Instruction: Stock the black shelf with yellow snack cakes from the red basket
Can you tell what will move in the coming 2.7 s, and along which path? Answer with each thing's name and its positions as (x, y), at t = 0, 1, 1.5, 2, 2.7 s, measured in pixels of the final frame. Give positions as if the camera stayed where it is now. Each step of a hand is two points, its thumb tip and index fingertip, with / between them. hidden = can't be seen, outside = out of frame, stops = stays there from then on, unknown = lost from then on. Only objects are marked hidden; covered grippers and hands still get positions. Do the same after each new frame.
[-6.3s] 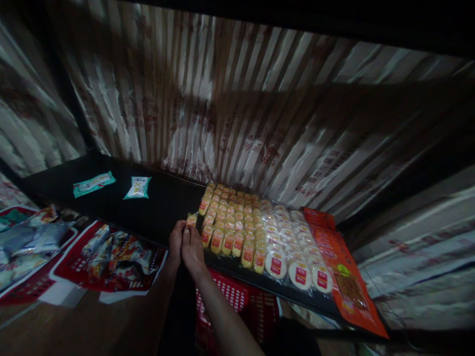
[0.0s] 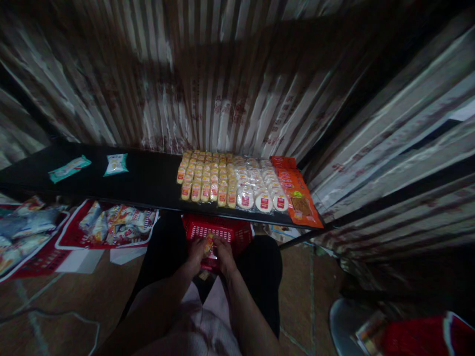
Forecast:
yellow wrapped snack cake: (209, 244) (207, 243) (204, 246) (204, 241) (189, 222)
left hand: (206, 240)/(208, 241) (199, 238)/(197, 236) (202, 233)/(199, 235) (200, 238)/(200, 236) (186, 223)/(185, 219)
right hand: (213, 236)/(213, 240) (213, 245)/(215, 241) (211, 247)/(211, 244) (207, 248)/(208, 245) (192, 232)/(193, 228)

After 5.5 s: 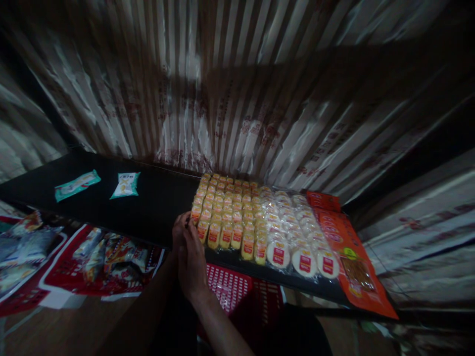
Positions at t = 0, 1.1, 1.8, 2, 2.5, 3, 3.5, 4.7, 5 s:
left hand: (190, 220)/(192, 214) (192, 221)/(189, 210) (210, 235)/(198, 215) (213, 235)/(202, 215) (214, 236)/(204, 215) (216, 238)/(204, 215) (217, 239)/(204, 216) (224, 307)/(235, 299) (231, 255)/(224, 234)
right hand: (184, 247)/(183, 227) (206, 242)/(204, 225) (239, 251)/(253, 237) (241, 247)/(255, 233) (235, 245)/(249, 230) (235, 244)/(251, 229) (236, 247)/(252, 232) (236, 310)/(229, 297) (273, 270)/(287, 257)

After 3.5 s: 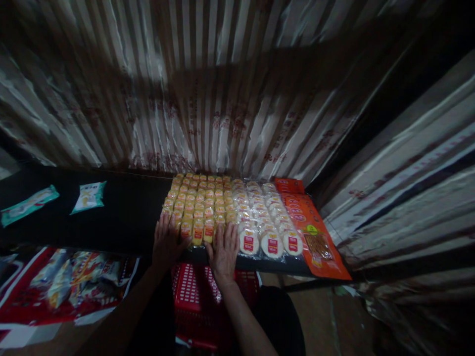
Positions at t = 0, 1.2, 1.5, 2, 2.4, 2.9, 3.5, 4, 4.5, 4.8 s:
left hand: (189, 236)/(174, 215) (199, 301)/(210, 291) (200, 250)/(193, 230) (209, 246)/(205, 228) (256, 268)/(262, 250) (263, 268)/(269, 252) (267, 267)/(273, 251) stops
right hand: (209, 240)/(221, 224) (213, 302)/(207, 291) (241, 256)/(254, 242) (246, 248)/(255, 234) unknown

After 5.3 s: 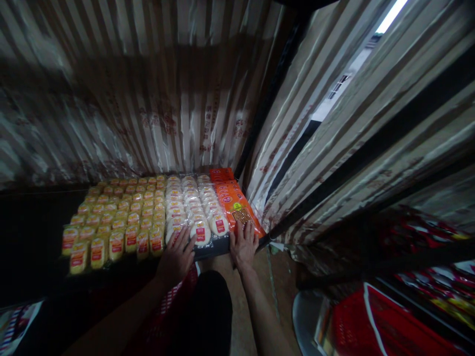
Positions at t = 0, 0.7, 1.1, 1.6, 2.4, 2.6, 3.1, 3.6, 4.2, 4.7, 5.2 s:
left hand: (194, 253)/(198, 236) (193, 252)/(197, 236) (193, 252)/(197, 236) (221, 247)/(226, 233) (221, 244)/(225, 231) stops
right hand: (233, 232)/(239, 222) (232, 231)/(240, 221) (235, 233)/(237, 222) (233, 237)/(238, 222) (234, 237)/(237, 221) (234, 238)/(237, 221) (234, 238)/(238, 221) (236, 235)/(238, 221) (237, 226)/(237, 215) (230, 221)/(231, 210) (230, 217)/(230, 208)

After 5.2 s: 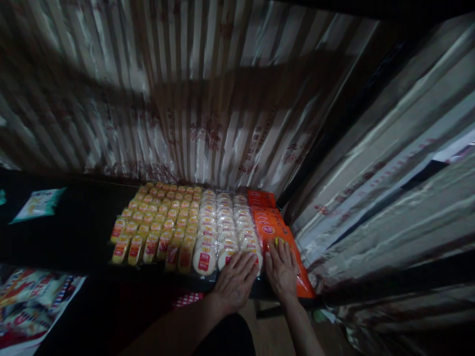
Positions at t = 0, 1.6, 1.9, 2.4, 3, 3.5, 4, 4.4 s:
left hand: (253, 285)/(259, 267) (257, 275)/(266, 261) (256, 278)/(261, 260) (257, 277)/(264, 259) (237, 269)/(237, 246) (230, 269)/(230, 245) (232, 270)/(231, 247) (235, 270)/(232, 247)
right hand: (268, 254)/(268, 243) (233, 215)/(231, 207) (234, 215)/(231, 208) (235, 215)/(232, 209) (206, 214)/(205, 205) (204, 209)/(202, 203) stops

